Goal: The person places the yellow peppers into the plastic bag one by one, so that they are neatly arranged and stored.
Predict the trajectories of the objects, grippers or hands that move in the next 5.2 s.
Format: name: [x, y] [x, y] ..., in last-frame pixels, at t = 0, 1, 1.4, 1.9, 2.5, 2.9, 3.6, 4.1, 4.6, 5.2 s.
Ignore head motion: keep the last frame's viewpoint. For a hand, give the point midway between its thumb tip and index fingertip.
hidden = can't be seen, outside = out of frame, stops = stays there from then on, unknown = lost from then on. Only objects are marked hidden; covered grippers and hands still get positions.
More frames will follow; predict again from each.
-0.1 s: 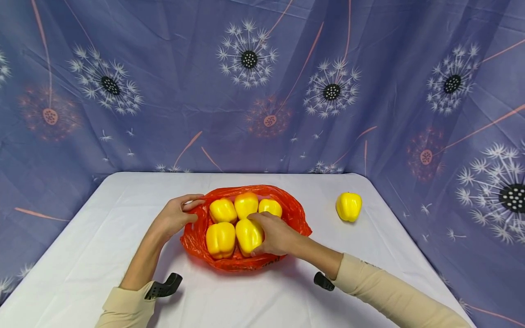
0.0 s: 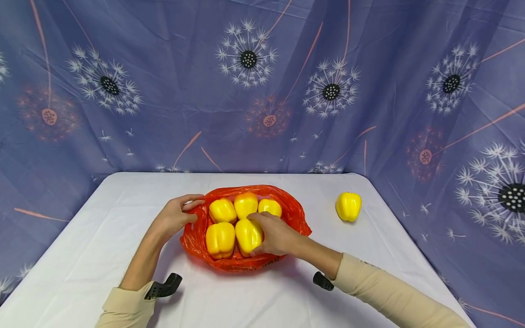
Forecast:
yellow bell pepper: [349, 207] [349, 207] [349, 207] [349, 207] [349, 207] [345, 205] [345, 205] [340, 201] [325, 188] [285, 194]
right hand: [248, 237] [286, 201] [314, 195] [335, 196] [346, 203] [347, 204] [349, 204] [344, 200] [328, 187] [287, 195]

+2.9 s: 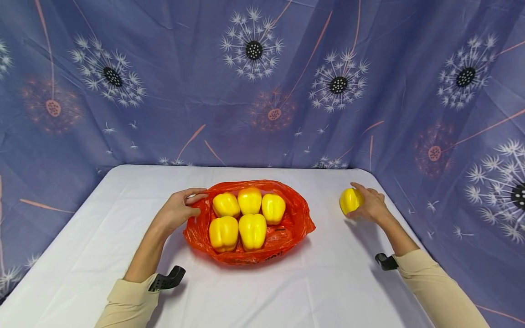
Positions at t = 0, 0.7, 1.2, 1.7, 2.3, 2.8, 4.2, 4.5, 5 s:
yellow bell pepper: [352, 202] [352, 203] [347, 199] [333, 185] [293, 193] [277, 218] [276, 231] [276, 232] [275, 236]
right hand: [352, 201] [354, 200] [349, 196] [333, 183] [292, 191] [275, 218] [274, 231] [273, 233] [273, 237]

